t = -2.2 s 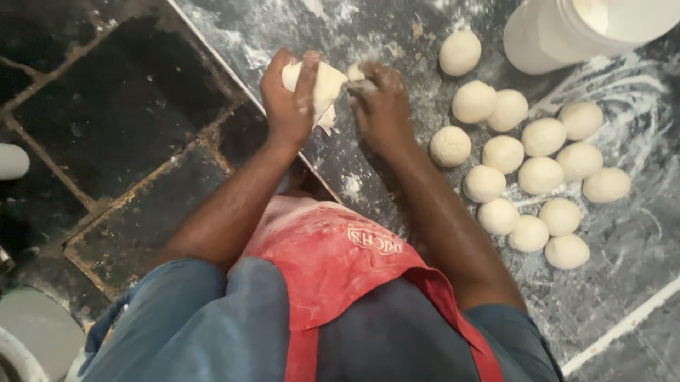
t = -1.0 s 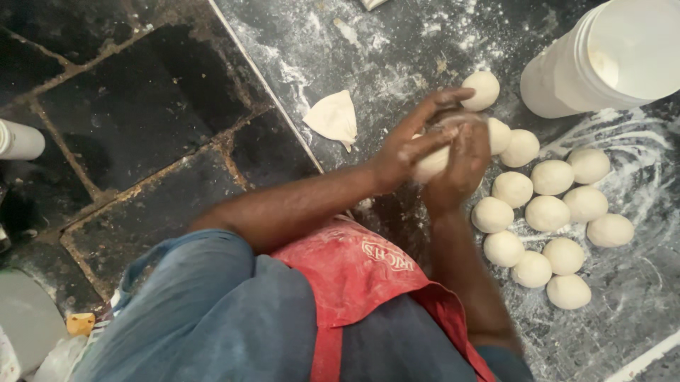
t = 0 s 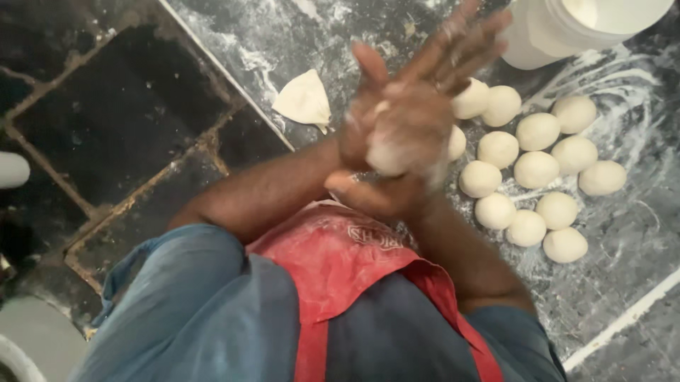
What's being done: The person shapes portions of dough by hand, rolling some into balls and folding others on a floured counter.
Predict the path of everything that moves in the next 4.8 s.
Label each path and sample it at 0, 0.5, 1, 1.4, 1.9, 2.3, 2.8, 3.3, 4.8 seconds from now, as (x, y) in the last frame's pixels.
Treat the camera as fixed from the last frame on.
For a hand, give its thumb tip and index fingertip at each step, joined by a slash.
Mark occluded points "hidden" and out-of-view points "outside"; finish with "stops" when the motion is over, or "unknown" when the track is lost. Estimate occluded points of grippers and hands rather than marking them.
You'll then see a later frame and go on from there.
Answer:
dough portion (ball): (391, 151) (387, 109) (339, 182) (328, 119) (372, 152) (371, 162) (411, 139) (402, 147) (414, 163)
small dough scrap: hidden hidden hidden (385, 91) (347, 86) stops
left hand: (346, 57)/(454, 18) (364, 82)/(396, 76) (343, 201)/(343, 187) (321, 88)/(332, 81) (350, 106)/(390, 72) (313, 64)/(418, 26) (342, 62)/(453, 34) (331, 56)/(437, 29) unknown
right hand: (353, 153)/(398, 121) (383, 135)/(410, 116) (355, 213)/(350, 192) (377, 121)/(391, 101) (353, 143)/(363, 121) (339, 167)/(370, 147) (356, 155)/(401, 131) (344, 173)/(388, 152) (425, 157)/(472, 128)

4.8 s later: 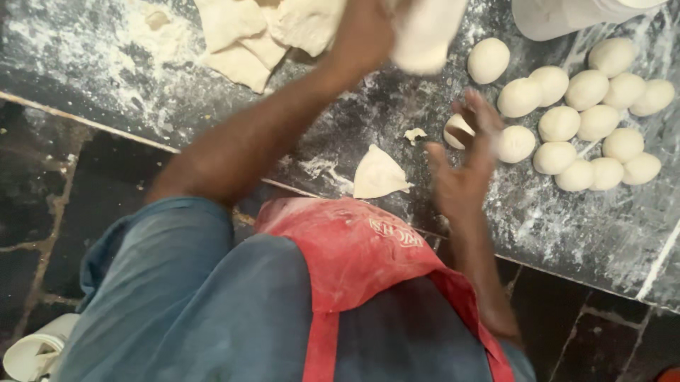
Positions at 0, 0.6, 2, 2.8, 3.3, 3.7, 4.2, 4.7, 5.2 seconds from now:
triangular dough piece: (379, 175) (379, 175) (379, 175) (379, 175) (324, 143) (302, 156) stops
dough portion (ball): hidden (393, 110) (363, 107) (330, 114) (309, 81) (359, 98) (402, 109) (418, 114) (402, 152)
right hand: (435, 143)/(472, 106) (387, 134)/(389, 120) (415, 109)/(399, 97) (359, 127)/(350, 118) (348, 146)/(347, 122) (362, 183)/(368, 178) (425, 95)/(395, 94) (428, 107)/(456, 67) (377, 148)/(426, 115)

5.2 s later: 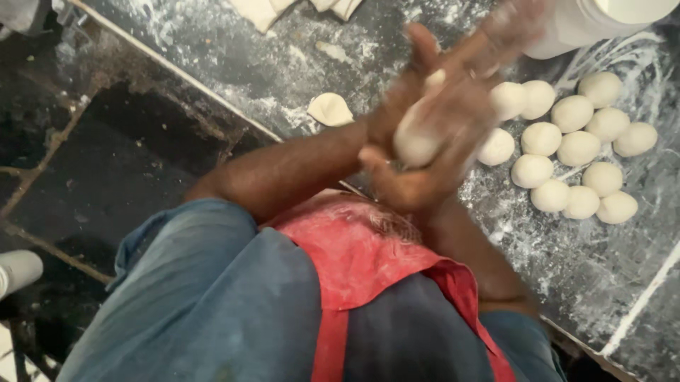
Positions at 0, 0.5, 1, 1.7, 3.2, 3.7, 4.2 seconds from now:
triangular dough piece: (330, 109) (330, 109) (330, 109) (330, 109) (330, 109) (330, 109) (312, 148)
dough portion (ball): (421, 133) (453, 128) (412, 146) (440, 133) (455, 110) stops
left hand: (413, 72)/(503, 50) (383, 42)/(490, 31) (397, 33)/(509, 23) (385, 30)/(498, 26) unknown
right hand: (399, 124)/(453, 92) (429, 112)/(488, 86) (395, 150)/(430, 122) (381, 149)/(446, 116) (428, 149)/(432, 152) (443, 169)/(441, 168) (324, 156)/(317, 140)

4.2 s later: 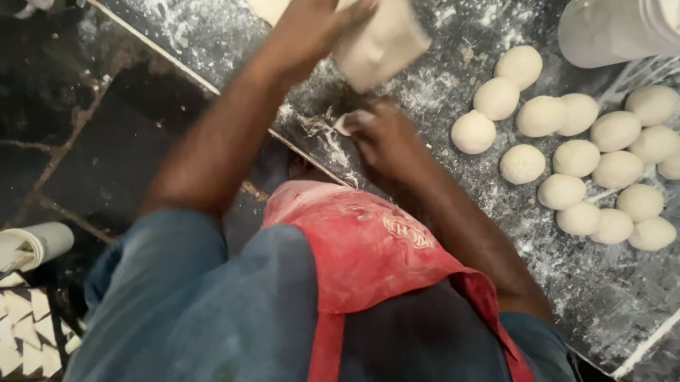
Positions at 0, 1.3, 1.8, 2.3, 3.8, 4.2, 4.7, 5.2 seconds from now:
dough portion (ball): hidden (474, 103) (467, 89) (433, 70) (482, 80) (501, 117) (436, 123) (487, 102)
right hand: (354, 131)/(348, 113) (488, 66)/(491, 62) (456, 70)/(459, 70) (497, 30)/(535, 2) (523, 71)/(501, 61) (503, 96)/(527, 63) (405, 130)/(488, 82) (453, 102)/(506, 72)

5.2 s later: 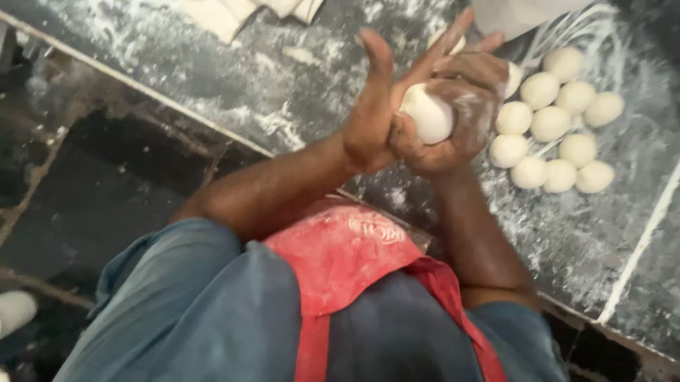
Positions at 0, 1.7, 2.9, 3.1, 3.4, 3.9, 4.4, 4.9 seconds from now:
dough portion (ball): (427, 112) (484, 69) stops
dough portion (ball): hidden (282, 9) (332, 92) (400, 54) (320, 89) (255, 77) (244, 74) (336, 75)
oblong flat dough piece: hidden hidden (266, 99) (230, 66) (221, 66) stops
square flat dough piece: (299, 8) (299, 8) (299, 8) (299, 8) (299, 8) (299, 8) outside (300, 99)
left hand: (350, 39)/(457, 16) outside (247, 77)/(232, 64) (240, 33)/(212, 11) (313, 82)/(314, 64) (265, 58)/(262, 58) (219, 31)/(239, 40) (339, 63)/(328, 46)
right hand: (388, 120)/(424, 88) (504, 109)/(505, 114) (360, 73)/(358, 74) (425, 49)/(421, 43) (361, 84)/(365, 69) (283, 84)/(278, 83) (308, 42)/(311, 16) (330, 148)/(334, 130)

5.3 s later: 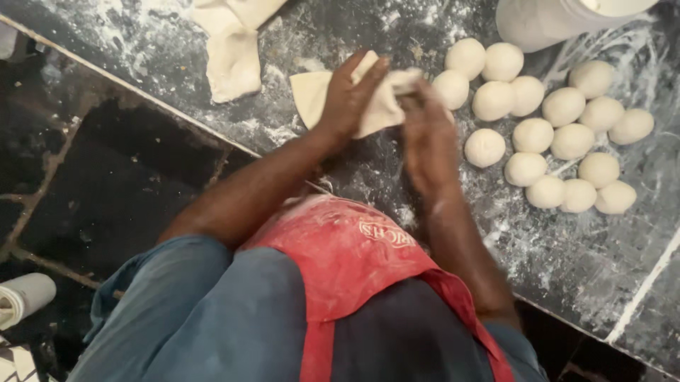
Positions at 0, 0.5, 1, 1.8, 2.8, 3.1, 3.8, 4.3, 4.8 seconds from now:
dough portion (ball): (380, 98) (374, 55) (421, 119) (442, 115) (444, 114) (446, 122) (411, 130) (566, 143) (504, 125)
left hand: (383, 64)/(374, 51) (404, 73)/(384, 65) (418, 93)/(438, 71) (387, 71)/(478, 28) (353, 43)/(473, 10) (363, 47)/(481, 25) (362, 33)/(481, 21) (273, 14)/(292, 20) outside
right hand: (419, 101)/(410, 85) (415, 103)/(387, 91) (434, 110)/(445, 69) (405, 118)/(446, 69) (405, 107)/(451, 62) (399, 109)/(444, 67) (351, 142)/(381, 104) (536, 143)/(602, 136) (455, 139)/(456, 136)

